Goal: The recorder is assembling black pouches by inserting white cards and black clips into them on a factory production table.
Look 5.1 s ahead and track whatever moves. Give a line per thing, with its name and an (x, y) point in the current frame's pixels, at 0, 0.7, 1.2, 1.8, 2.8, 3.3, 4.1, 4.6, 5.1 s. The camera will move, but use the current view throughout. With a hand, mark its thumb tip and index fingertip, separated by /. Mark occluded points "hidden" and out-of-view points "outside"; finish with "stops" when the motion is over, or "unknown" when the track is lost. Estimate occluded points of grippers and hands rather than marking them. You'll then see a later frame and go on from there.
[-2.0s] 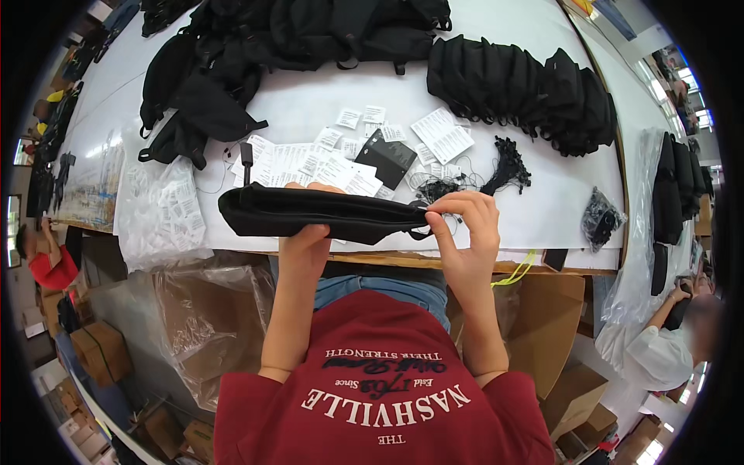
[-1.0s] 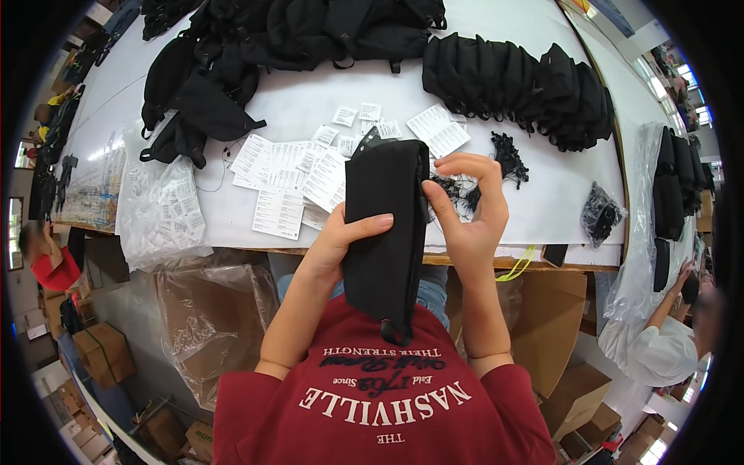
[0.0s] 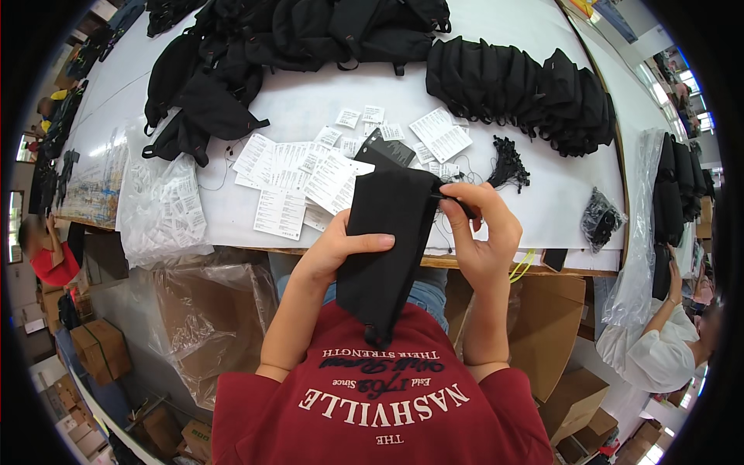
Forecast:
black zip pouch: (386, 246) (347, 196) (336, 193) (316, 187) (385, 216) (445, 134) (557, 70) (551, 68) (551, 68)
left hand: (389, 240)/(395, 217) (339, 161)/(360, 173) (325, 156)/(339, 172) (299, 166)/(318, 171) (338, 211)/(336, 187) (279, 187)/(286, 161) (290, 192)/(286, 178) (323, 197)/(303, 168) (312, 193)/(300, 181)
right hand: (444, 200)/(449, 192) (388, 262)/(386, 255) (398, 242)/(405, 213) (375, 282)/(386, 271) (433, 244)/(443, 209) (488, 160)/(492, 142) (534, 85)/(556, 77) (445, 184)/(448, 177) (439, 219)/(442, 215)

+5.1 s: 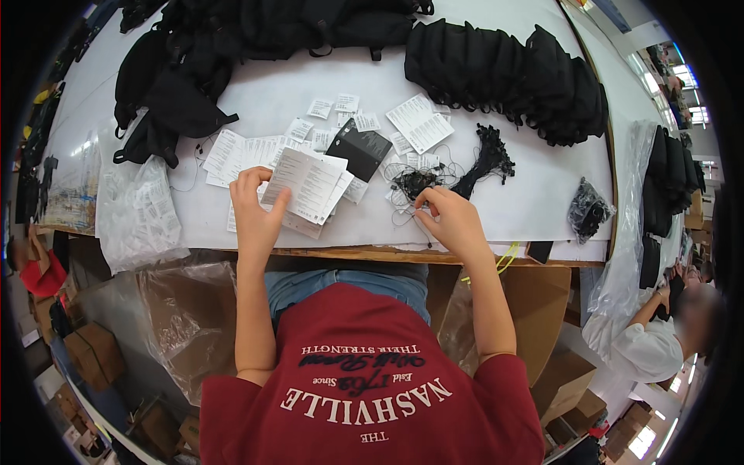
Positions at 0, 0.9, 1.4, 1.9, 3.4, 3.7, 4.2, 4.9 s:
black zip pouch: (187, 103) (187, 103) (187, 103) (187, 103) (187, 103) (197, 90) (349, 136) (353, 154)
folded black-and-white tag card: (302, 184) (302, 208) (340, 225) (339, 238) (359, 240) (362, 240) (378, 196) (380, 210)
black tag string with clip: (416, 209) (446, 203) (381, 218) (372, 218) (382, 215) (386, 214) (395, 197) (388, 206)
left hand: (285, 190)/(272, 179) (286, 215)/(281, 180) (365, 241)/(351, 208) (357, 231)/(352, 221) (228, 124)/(225, 113) (240, 105)/(240, 94) (353, 178)/(358, 163) (340, 193)/(337, 188)
right hand: (419, 213)/(422, 209) (442, 205)/(455, 201) (386, 226)/(391, 191) (374, 228)/(382, 199) (388, 220)/(385, 224) (392, 219)/(389, 225) (399, 202)/(393, 201) (406, 207)/(409, 191)

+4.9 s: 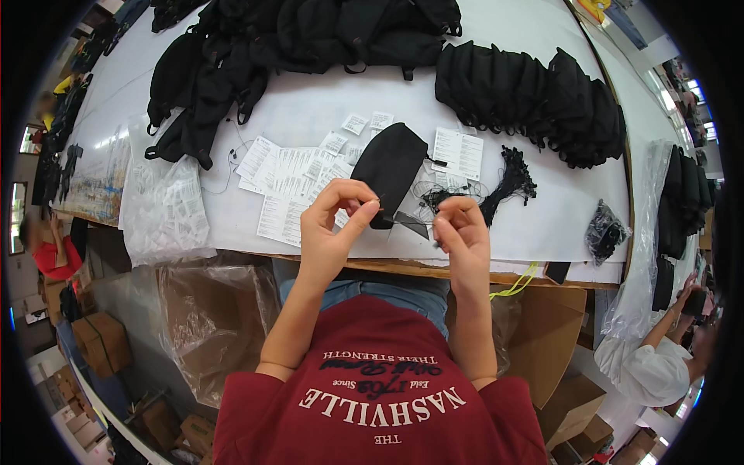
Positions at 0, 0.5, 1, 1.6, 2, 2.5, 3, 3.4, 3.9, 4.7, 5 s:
black zip pouch: (388, 170) (387, 172) (387, 172) (387, 172) (387, 172) (387, 172) (387, 172) (391, 177) (426, 208) (402, 229) (398, 205)
folded black-and-white tag card: (413, 223) (409, 221) (412, 216) (409, 222) (410, 223) (409, 224) (409, 231) (426, 251) (440, 283) (452, 265) (458, 257)
black tag string with clip: (418, 221) (410, 232) (413, 238) (412, 237) (412, 242) (410, 239) (409, 238) (420, 260) hidden hidden hidden
left hand: (374, 206)/(372, 201) (399, 242)/(396, 237) (402, 247)/(396, 244) (403, 247)/(397, 244) (404, 248)/(398, 246) (403, 247)/(396, 246) (404, 245)/(398, 244) (412, 271)/(406, 269) (400, 230)/(414, 213) (386, 242)/(399, 232) (377, 223)/(375, 212)
right hand: (435, 223)/(438, 207) (434, 227)/(436, 218) (428, 228)/(430, 212) (422, 230)/(431, 210) (418, 237)/(429, 217) (416, 234)/(429, 215) (412, 234)/(426, 221) (428, 203)/(421, 206) (435, 221)/(445, 224) (428, 242)/(441, 240) (479, 247)/(466, 186)

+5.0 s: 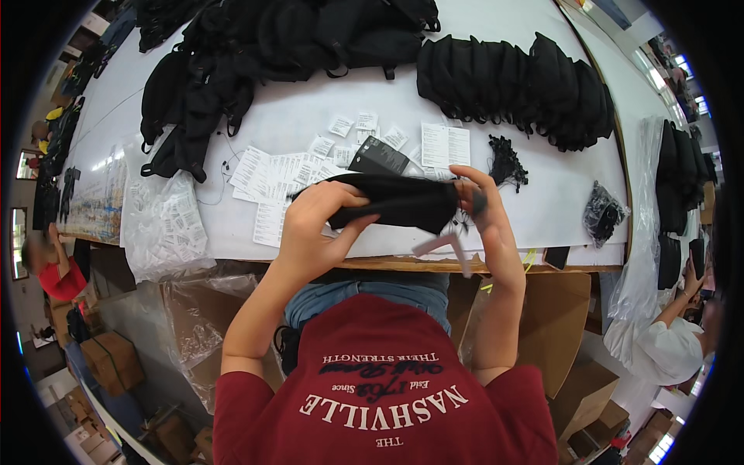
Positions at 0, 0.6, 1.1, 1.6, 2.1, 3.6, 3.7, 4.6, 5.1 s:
black zip pouch: (386, 201) (329, 209) (371, 250) (393, 254) (375, 282) (344, 171) (343, 172) (399, 237) (360, 184)
folded black-and-white tag card: (448, 248) (505, 212) (466, 187) (393, 229) hidden hidden hidden hidden hidden
left hand: (367, 221)/(363, 209) (318, 224)/(308, 215) (356, 262)/(349, 249) (382, 277)/(379, 263) (338, 166)/(339, 164) (349, 185)/(353, 168) (349, 187)/(352, 169) (393, 242)/(401, 229) (347, 182)/(369, 181)
right hand: (467, 235)/(452, 176) (493, 211)/(494, 197) (476, 177)/(459, 186) (407, 240)/(425, 239) (402, 304)/(414, 293) (420, 211)/(414, 197) (420, 211)/(414, 197) (457, 185)/(466, 172) (379, 277)/(390, 271)

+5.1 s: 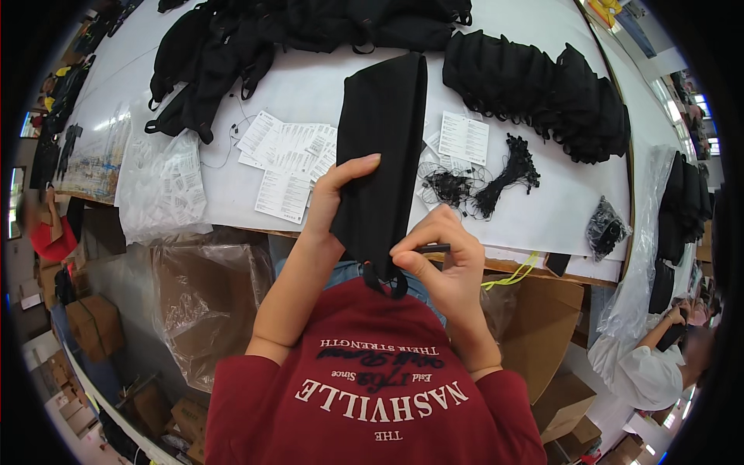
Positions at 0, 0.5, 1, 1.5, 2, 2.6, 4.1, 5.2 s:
black zip pouch: (380, 160) (363, 144) (394, 207) (491, 75) (564, 68) (530, 57) stops
folded black-and-white tag card: (347, 168) (347, 168) (347, 168) (347, 168) (347, 168) (346, 165) (374, 198) (386, 218)
black tag string with clip: hidden hidden hidden hidden hidden hidden (522, 191) (409, 206)
left hand: (364, 157)/(387, 159) (353, 147)/(372, 138) (343, 188)/(343, 146) (270, 161)/(295, 147) (303, 168)/(299, 152) (331, 179)/(314, 148) (370, 235)/(356, 190) (392, 218)/(388, 208)
right hand: (390, 258)/(402, 253) (401, 242)/(405, 209) (440, 236)/(442, 200) (518, 108)/(527, 90) (546, 83)/(562, 74) (469, 169)/(472, 165) (519, 193)/(524, 195) (411, 218)/(417, 213)

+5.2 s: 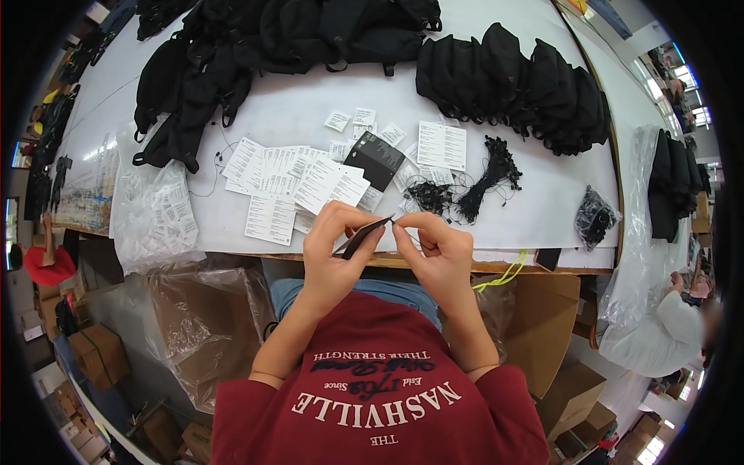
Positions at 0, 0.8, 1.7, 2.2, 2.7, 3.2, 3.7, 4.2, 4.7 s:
folded black-and-white tag card: (365, 236) (360, 246) (400, 241) (413, 251) (392, 252) (428, 242) (424, 249) (452, 260) hidden
black tag string with clip: (392, 220) (391, 219) (410, 226) (424, 236) (408, 243) (436, 233) (433, 237) (444, 250) (405, 241)
bunch of black pouches: hidden (289, 31) (289, 31) (289, 35) (427, 135) (435, 163) stops
left hand: (376, 233)/(372, 223) (376, 243)/(376, 228) (317, 54)/(279, 68) (286, 55)/(267, 60) (402, 138)/(389, 117) (402, 235)/(396, 228) (423, 245)/(422, 236) (411, 250)/(432, 242) (394, 245)/(396, 233)
right hand: (395, 231)/(401, 225) (395, 233)/(399, 227) (412, 228)/(412, 233) (422, 239)/(422, 242) (409, 245)/(410, 247) (438, 237)/(439, 238) (437, 248)/(439, 243) (459, 258)/(461, 256) (409, 249)/(413, 242)

